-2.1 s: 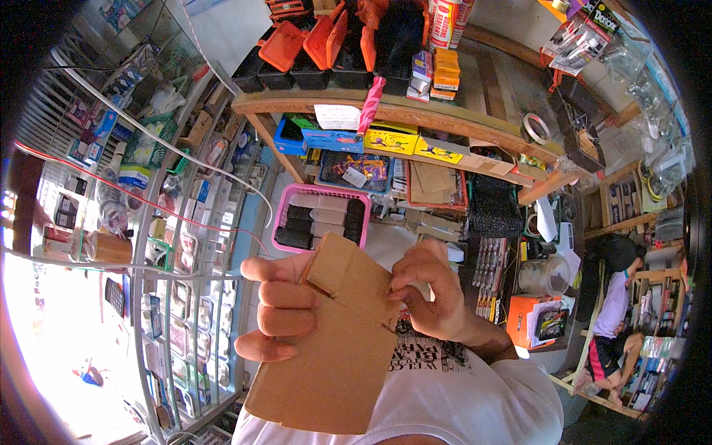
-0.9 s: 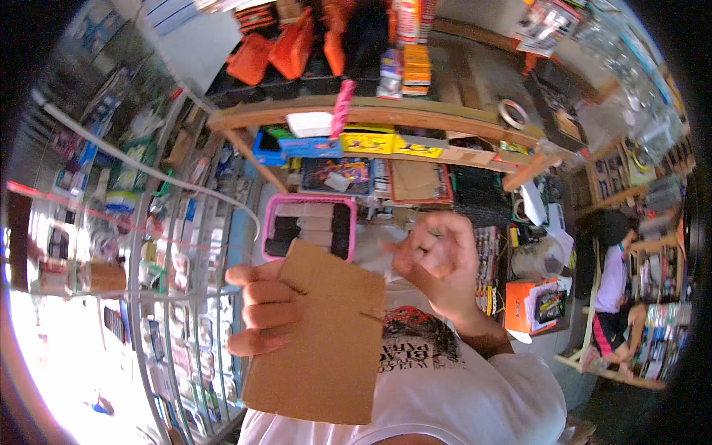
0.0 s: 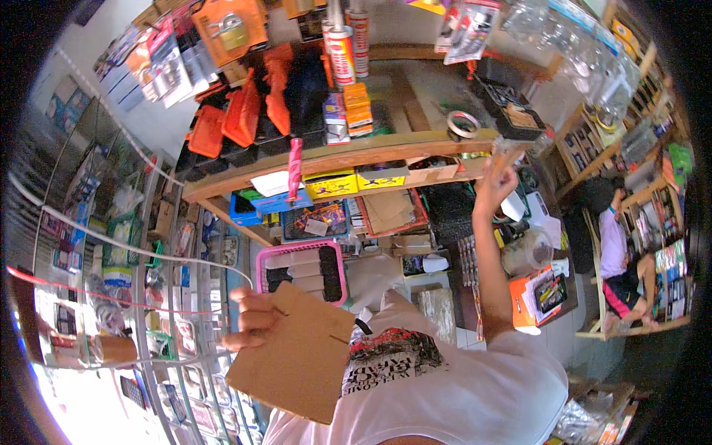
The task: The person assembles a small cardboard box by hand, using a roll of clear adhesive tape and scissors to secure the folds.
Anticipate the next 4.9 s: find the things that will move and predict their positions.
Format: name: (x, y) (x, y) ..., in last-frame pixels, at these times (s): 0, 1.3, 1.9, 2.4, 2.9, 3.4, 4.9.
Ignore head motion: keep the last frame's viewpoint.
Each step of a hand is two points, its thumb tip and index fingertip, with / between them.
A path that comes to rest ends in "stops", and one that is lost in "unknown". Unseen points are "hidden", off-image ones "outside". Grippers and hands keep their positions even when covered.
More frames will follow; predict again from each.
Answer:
small brown cardboard box: (295, 354) (341, 295) (343, 300) (351, 300) (328, 282) (347, 297) (396, 244)
left hand: (252, 344)/(261, 336) (344, 321)/(308, 294) (350, 327)/(330, 305) (355, 326)/(339, 304) (314, 299)/(306, 292) (341, 316)/(324, 301) (383, 263)/(373, 260)
right hand: (487, 160)/(499, 165) (364, 317)/(364, 272) (368, 275)/(361, 270) (379, 288)/(366, 285) (370, 276)/(369, 265) (363, 332)/(369, 255) (385, 285)/(398, 228)

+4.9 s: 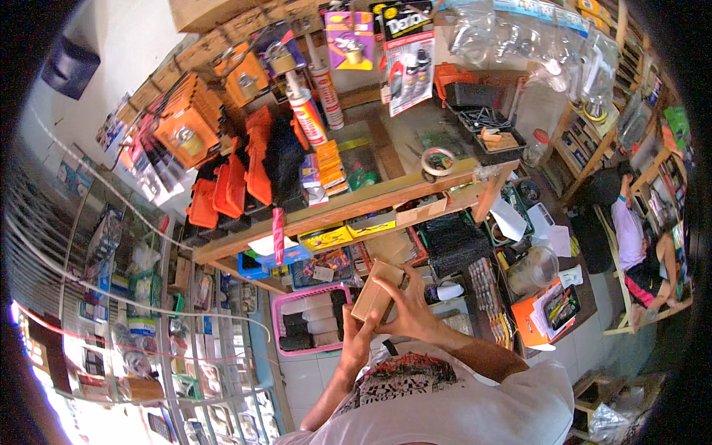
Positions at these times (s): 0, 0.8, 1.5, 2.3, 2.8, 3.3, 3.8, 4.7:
small brown cardboard box: (380, 291) (388, 142) (388, 148) stops
roll of clear adhesive tape: (437, 161) (437, 161) (438, 159) (393, 271) (385, 343) (377, 365) (358, 377) (356, 387)
black-handled scissors: (432, 174) (432, 174) (432, 174) (432, 174) (432, 174) (434, 159) (460, 174) (398, 373)
left hand: (370, 311)/(364, 307) (393, 166)/(375, 151) (385, 174)/(373, 148) (404, 269)/(400, 263) (395, 347)/(395, 340) (379, 354)/(380, 352) (359, 363)/(368, 361) (331, 357)/(372, 367)
right hand: (375, 330)/(378, 279) (450, 189)/(456, 168) (446, 173)/(442, 166) (409, 278)/(405, 267) (435, 212)/(436, 204) (437, 168)/(440, 161) (470, 196)/(469, 177) (426, 376)/(402, 362)

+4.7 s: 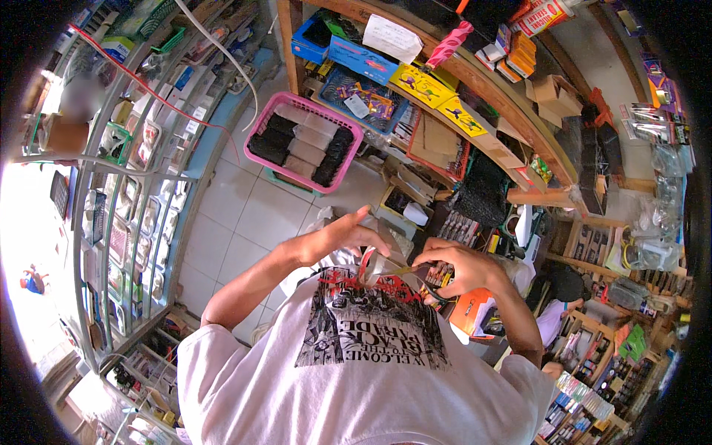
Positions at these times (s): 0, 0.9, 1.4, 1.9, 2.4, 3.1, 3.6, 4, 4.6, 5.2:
roll of clear adhesive tape: (368, 265) (376, 258) (377, 236) (407, 206) (366, 204) (307, 229) (265, 254) (251, 270) (248, 287) (279, 277)
black-handled scissors: (423, 280) (421, 256) (560, 175) (568, 159) (563, 158) hidden hidden hidden hidden hidden
left hand: (363, 209)/(387, 249) (382, 241)/(394, 217) (392, 255)/(381, 189) (409, 243)/(392, 147) (405, 250)/(230, 205) (352, 242)/(245, 212) (319, 255)/(187, 291) (311, 264)/(176, 325) (318, 273)/(187, 333) (352, 277)/(215, 329)
right hand: (432, 299)/(418, 267) (431, 271)/(409, 251) (550, 187)/(562, 173) (564, 155)/(569, 162) (563, 155)/(565, 154) (352, 241)/(361, 199) (297, 229)/(294, 247) (284, 253)/(288, 267) (281, 278)/(286, 291) (312, 268)/(327, 291)

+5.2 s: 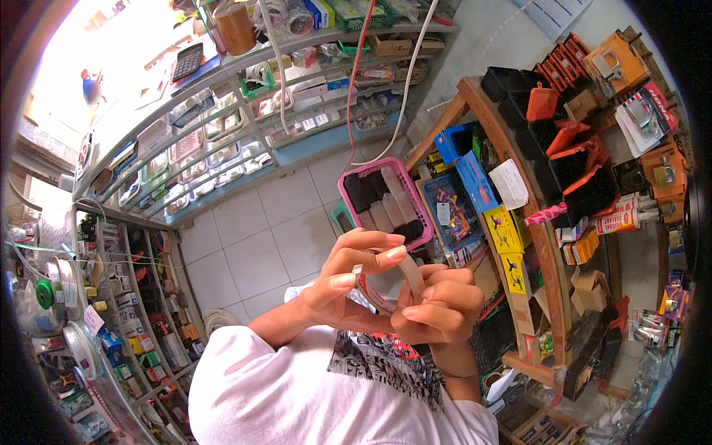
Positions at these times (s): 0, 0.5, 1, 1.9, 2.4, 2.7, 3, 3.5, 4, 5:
roll of clear adhesive tape: (389, 283) (393, 281) (393, 287) (401, 310) (401, 304) (397, 286) (415, 291) (443, 301) (446, 297) (539, 337)
left hand: (412, 320)/(350, 278) (413, 319)/(356, 281) (413, 325)/(362, 289) (414, 342)/(381, 296) (416, 338)/(386, 273) (410, 321)/(380, 241) (417, 330)/(404, 249) (428, 340)/(449, 259) (439, 336)/(450, 248) (501, 375)/(570, 328)
right hand: (391, 296)/(408, 313) (389, 309)/(402, 314) (385, 314)/(400, 317) (421, 321)/(453, 323) (428, 314)/(462, 338) (458, 331)/(489, 350) (445, 307)/(472, 271) (458, 310)/(487, 303) (460, 318)/(473, 341) (523, 359)/(529, 351)

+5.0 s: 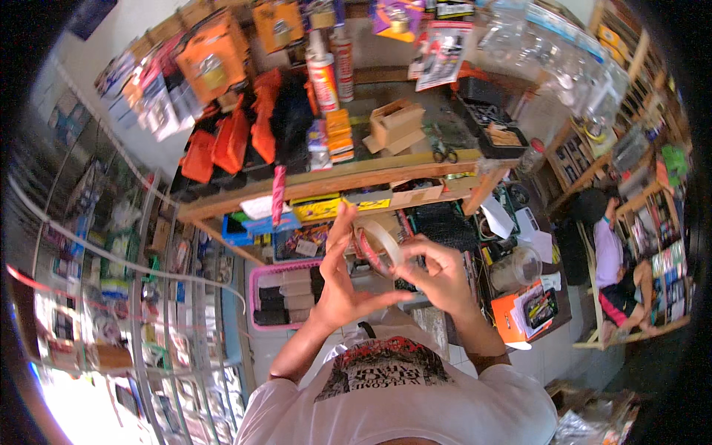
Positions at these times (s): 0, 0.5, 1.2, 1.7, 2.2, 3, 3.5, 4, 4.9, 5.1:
small brown cardboard box: (396, 126) (396, 126) (396, 126) (396, 126) (396, 128) (404, 140) stops
roll of clear adhesive tape: (378, 247) (444, 146) (452, 143) stops
left hand: (406, 297)/(344, 239) (358, 194)/(400, 186) (391, 182)/(433, 171) (452, 165)/(431, 127) (398, 128)/(409, 114) (412, 161)/(407, 143) stops
right hand: (400, 267)/(398, 254) (451, 155)/(451, 150) (446, 178)/(443, 158) (457, 174)/(462, 160) (484, 176)/(484, 165) (425, 132)/(419, 120) (417, 133)/(408, 122) (413, 139)/(401, 125) (406, 125)/(401, 101) (404, 127)/(398, 97)

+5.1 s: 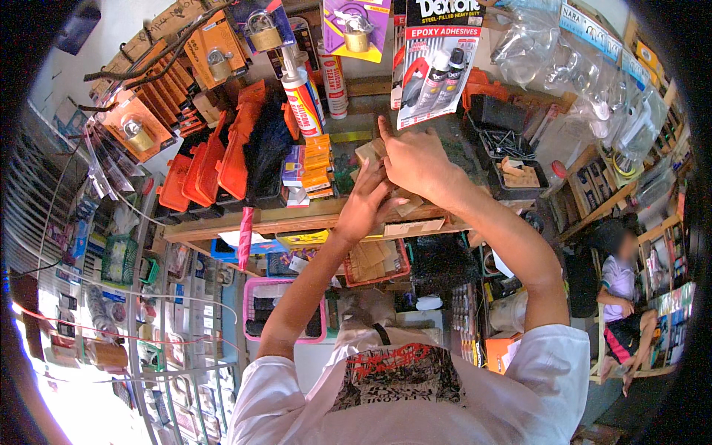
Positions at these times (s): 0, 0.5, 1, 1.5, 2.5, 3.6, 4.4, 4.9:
left hand: (402, 201)/(399, 176) (402, 201)/(398, 178) (401, 198)/(401, 172) (401, 199)/(398, 177) (400, 200)/(396, 163) (400, 199)/(395, 172) (397, 194)/(396, 165) (409, 213)/(409, 186)
right hand: (392, 160)/(388, 121) (437, 163)/(426, 145) (422, 191)/(411, 175) (422, 193)/(411, 173) (405, 176)/(410, 171) (485, 205)/(489, 207) (498, 204)/(502, 195) (456, 198)/(456, 186)

